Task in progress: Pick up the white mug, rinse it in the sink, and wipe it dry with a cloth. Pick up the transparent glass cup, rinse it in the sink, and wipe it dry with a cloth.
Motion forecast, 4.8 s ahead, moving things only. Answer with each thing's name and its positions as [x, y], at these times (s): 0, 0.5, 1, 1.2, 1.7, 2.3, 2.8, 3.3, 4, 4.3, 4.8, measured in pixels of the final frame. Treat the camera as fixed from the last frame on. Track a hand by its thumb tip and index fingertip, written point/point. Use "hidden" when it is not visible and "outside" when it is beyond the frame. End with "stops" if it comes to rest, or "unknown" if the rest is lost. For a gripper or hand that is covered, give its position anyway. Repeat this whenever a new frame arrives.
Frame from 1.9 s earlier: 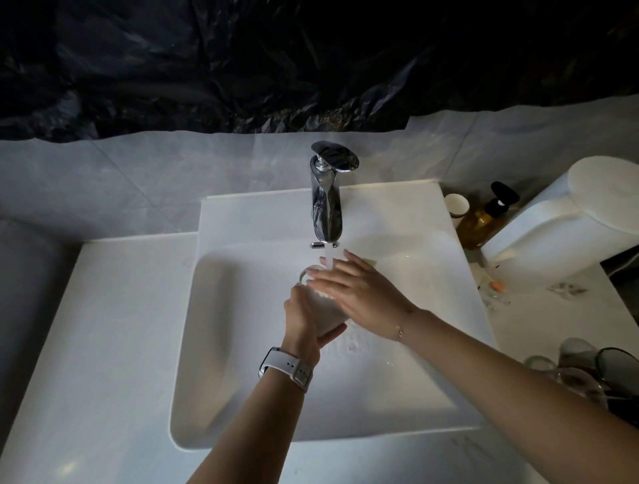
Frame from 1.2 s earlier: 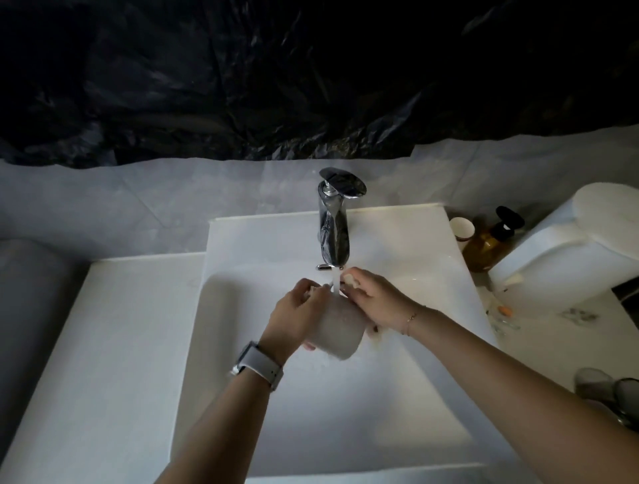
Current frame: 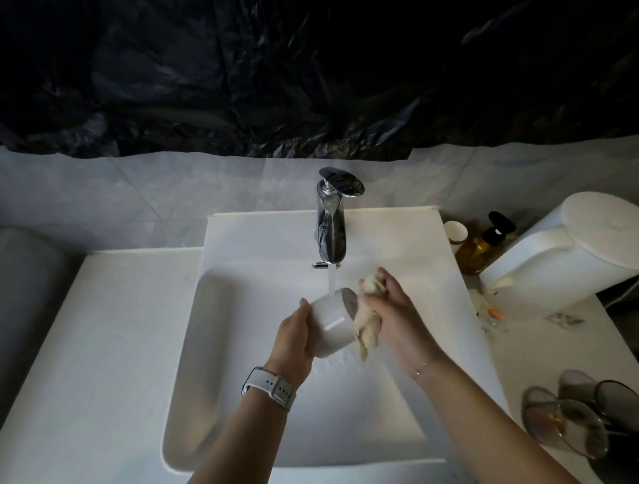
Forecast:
white mug: [332, 322] [317, 310] [301, 297] [284, 304] [287, 327] [267, 299] [244, 220] stops
small beige cloth: [368, 314] [344, 321] [349, 305] [362, 332] [391, 362] [386, 355] [382, 346] [388, 348] [483, 414] [604, 478] outside
left hand: [306, 300]/[327, 310] [283, 289]/[298, 303] [292, 283]/[282, 299] [293, 314]/[290, 318] [260, 328]/[269, 326] [240, 282]/[242, 297] [253, 228]/[257, 221] [259, 236]/[254, 229] [390, 395]/[406, 386] [510, 460]/[526, 448] [606, 475]/[545, 395]
right hand: [363, 294]/[368, 268] [338, 284]/[329, 269] [349, 268]/[344, 280] [350, 289]/[349, 300] [381, 336]/[383, 337] [370, 318]/[387, 331] [377, 335]/[363, 313] [359, 312]/[376, 331] [477, 383]/[468, 373] [591, 442]/[583, 432] outside

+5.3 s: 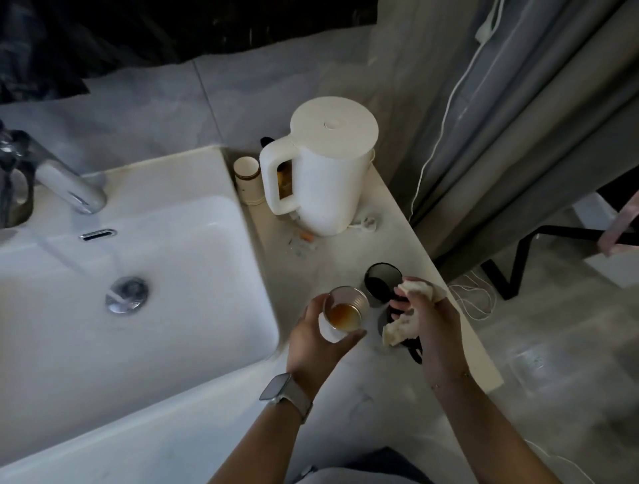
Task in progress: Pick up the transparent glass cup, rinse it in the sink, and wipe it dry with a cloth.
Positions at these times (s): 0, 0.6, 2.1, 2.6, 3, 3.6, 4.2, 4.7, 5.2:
transparent glass cup: [344, 312] [167, 292] [93, 257] [108, 269] [99, 284] [113, 274] [95, 280] [104, 274] [104, 274]
small beige cloth: [405, 314] [254, 304] [120, 249] [132, 262] [185, 294] [146, 291] [65, 274] [74, 265] [74, 275]
left hand: [365, 334]/[333, 298] [181, 319]/[147, 278] [29, 256]/[59, 248] [60, 254]/[98, 256] [58, 253]/[73, 260] [85, 264]/[99, 265] [48, 265]/[92, 261] [53, 257]/[87, 262] [49, 255]/[87, 260]
right hand: [405, 293]/[401, 283] [242, 277]/[238, 271] [102, 240]/[90, 234] [108, 240]/[113, 239] [180, 264]/[167, 269] [131, 275]/[144, 259] [69, 291]/[62, 257] [52, 291]/[46, 280] [55, 281]/[60, 276]

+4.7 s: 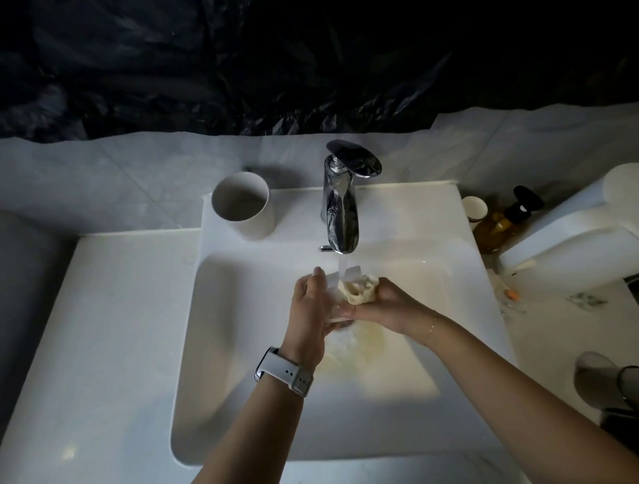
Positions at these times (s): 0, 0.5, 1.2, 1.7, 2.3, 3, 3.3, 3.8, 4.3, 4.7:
small beige cloth: [358, 290] [348, 297] [346, 295] [338, 313] [344, 299] [342, 290] [343, 298] [340, 289] [343, 301] [343, 295]
left hand: [320, 269]/[333, 276] [316, 266]/[334, 274] [315, 273]/[328, 278] [316, 277]/[343, 289] [307, 260]/[328, 284] [311, 258]/[334, 285] [319, 272]/[325, 279] [308, 263]/[327, 285] [316, 270]/[341, 288] [315, 262]/[329, 284]
right hand: [335, 310]/[332, 298] [337, 300]/[330, 291] [323, 305]/[325, 288] [324, 326]/[330, 306] [318, 302]/[320, 296] [323, 297]/[324, 289] [328, 284]/[318, 285] [317, 294]/[317, 286] [318, 308]/[324, 305] [319, 303]/[319, 297]

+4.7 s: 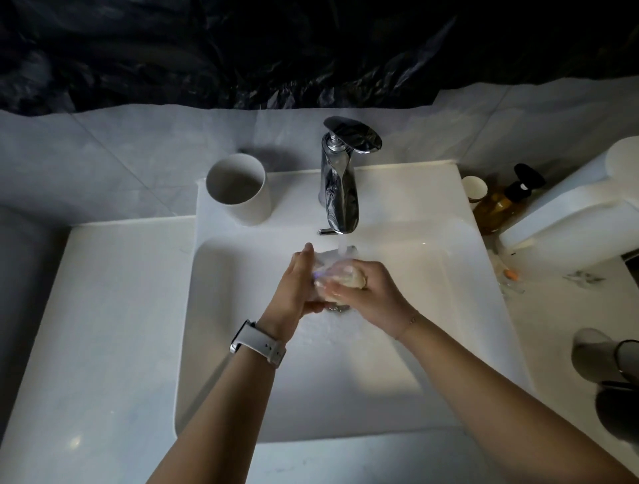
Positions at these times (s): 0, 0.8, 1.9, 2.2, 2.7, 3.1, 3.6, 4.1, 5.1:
transparent glass cup: [334, 274] [320, 270] [328, 273] [326, 266] [329, 272] [316, 268] [345, 282] [338, 282] [328, 277]
small beige cloth: [343, 277] [332, 271] [339, 275] [342, 268] [337, 270] [397, 270] [375, 289] [366, 277] [357, 271]
left hand: [315, 245]/[329, 267] [293, 235]/[325, 256] [314, 256]/[316, 253] [300, 238]/[328, 262] [308, 254]/[311, 251] [289, 249]/[311, 263] [324, 243]/[338, 261] [322, 232]/[339, 257] [317, 255]/[345, 265]
right hand: [320, 285]/[319, 280] [308, 278]/[312, 274] [319, 258]/[308, 262] [315, 278]/[314, 269] [327, 251]/[318, 257] [380, 264]/[385, 258] [350, 293]/[349, 287] [351, 277]/[355, 279] [342, 253]/[334, 249]

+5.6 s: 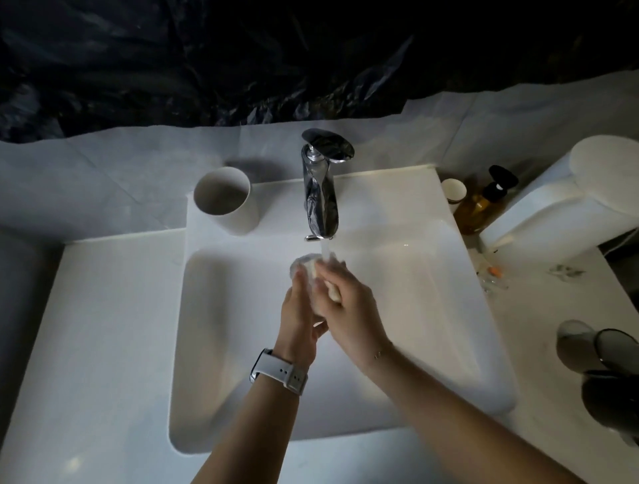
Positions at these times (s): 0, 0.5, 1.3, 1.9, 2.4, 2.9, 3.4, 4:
transparent glass cup: [313, 280] [321, 293] [326, 286] [324, 274] [322, 273] [327, 283] stops
small beige cloth: [324, 280] [347, 283] [347, 293] [383, 276] [352, 293] [337, 290] [354, 288] [368, 262]
left hand: [301, 264]/[331, 268] [329, 260]/[331, 278] [313, 264]/[313, 264] [313, 263]/[334, 274] [313, 263]/[335, 259] [311, 263]/[323, 271] [348, 264]/[301, 228] [343, 305]/[328, 260]
right hand: [315, 280]/[312, 270] [325, 260]/[315, 267] [330, 277]/[324, 258] [387, 254]/[377, 246] [343, 272]/[336, 255] [332, 261]/[329, 244] [340, 255]/[320, 270] [345, 262]/[345, 254]

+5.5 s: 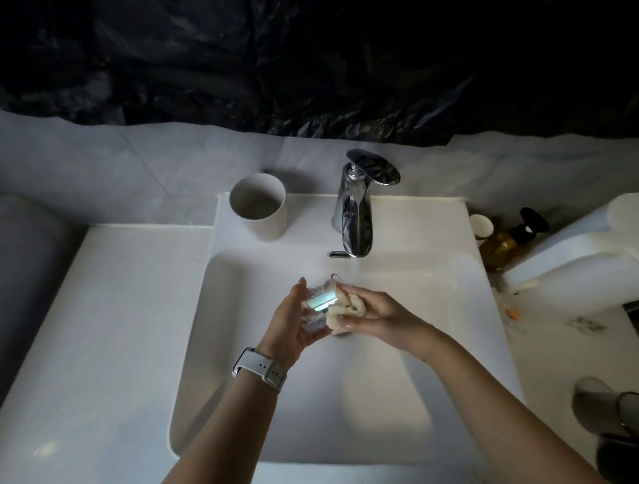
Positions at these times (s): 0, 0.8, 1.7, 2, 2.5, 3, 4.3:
transparent glass cup: [323, 302] [345, 297] [340, 304] [348, 314] [343, 303] [329, 301] [339, 341]
small beige cloth: [344, 310] [377, 288] [346, 307] [365, 310] [359, 302] [363, 322] hidden
left hand: [308, 282]/[328, 293] [332, 278]/[347, 288] [326, 275]/[340, 291] [325, 283]/[332, 293] [321, 273]/[331, 287] [318, 280]/[334, 296] [343, 317]/[328, 306]
right hand: [334, 324]/[329, 288] [370, 280]/[372, 265] [351, 308]/[334, 300] [366, 316]/[345, 311] [346, 300]/[348, 295] [361, 330]/[356, 303] [424, 352]/[436, 371]

